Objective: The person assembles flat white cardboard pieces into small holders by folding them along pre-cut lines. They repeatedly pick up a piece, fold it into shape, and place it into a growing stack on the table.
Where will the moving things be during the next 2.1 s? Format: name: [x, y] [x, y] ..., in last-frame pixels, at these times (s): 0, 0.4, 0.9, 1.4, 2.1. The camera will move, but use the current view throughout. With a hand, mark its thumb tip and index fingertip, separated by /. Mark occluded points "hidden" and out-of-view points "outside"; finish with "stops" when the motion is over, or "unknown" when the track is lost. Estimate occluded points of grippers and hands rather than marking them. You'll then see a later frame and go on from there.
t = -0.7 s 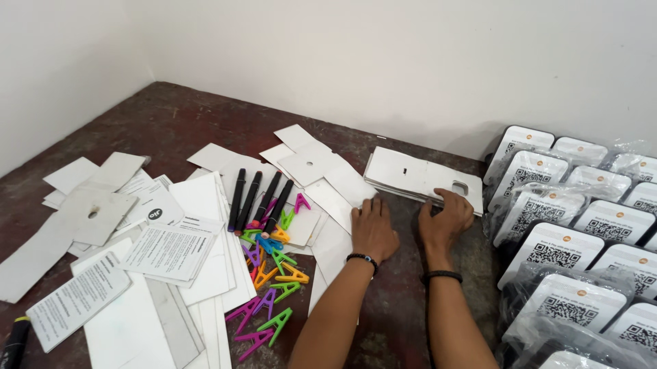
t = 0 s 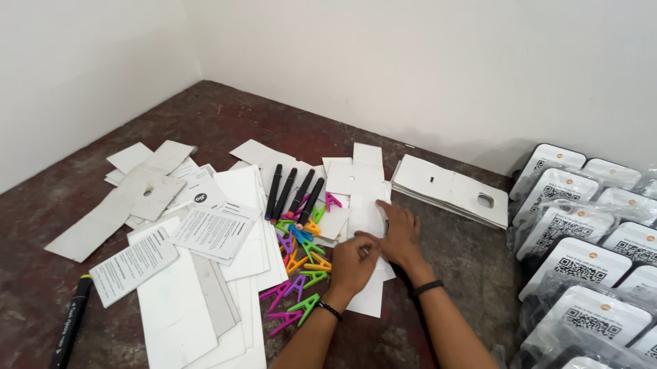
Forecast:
white die-cut cardboard piece with round hole: [364, 184] [387, 182] [396, 152] [386, 208] [412, 241]
second white die-cut cardboard piece with round hole: [361, 210] [367, 218] [377, 212] [350, 212] [338, 216]
left hand: [380, 246]/[377, 247] [368, 235]/[366, 240] [376, 230]/[352, 207] [373, 237]/[358, 212] [393, 271]/[394, 249]
right hand: [361, 236]/[381, 202] [415, 207]/[414, 197] [426, 210]/[423, 189] [432, 250]/[433, 236] [436, 287]/[450, 270]

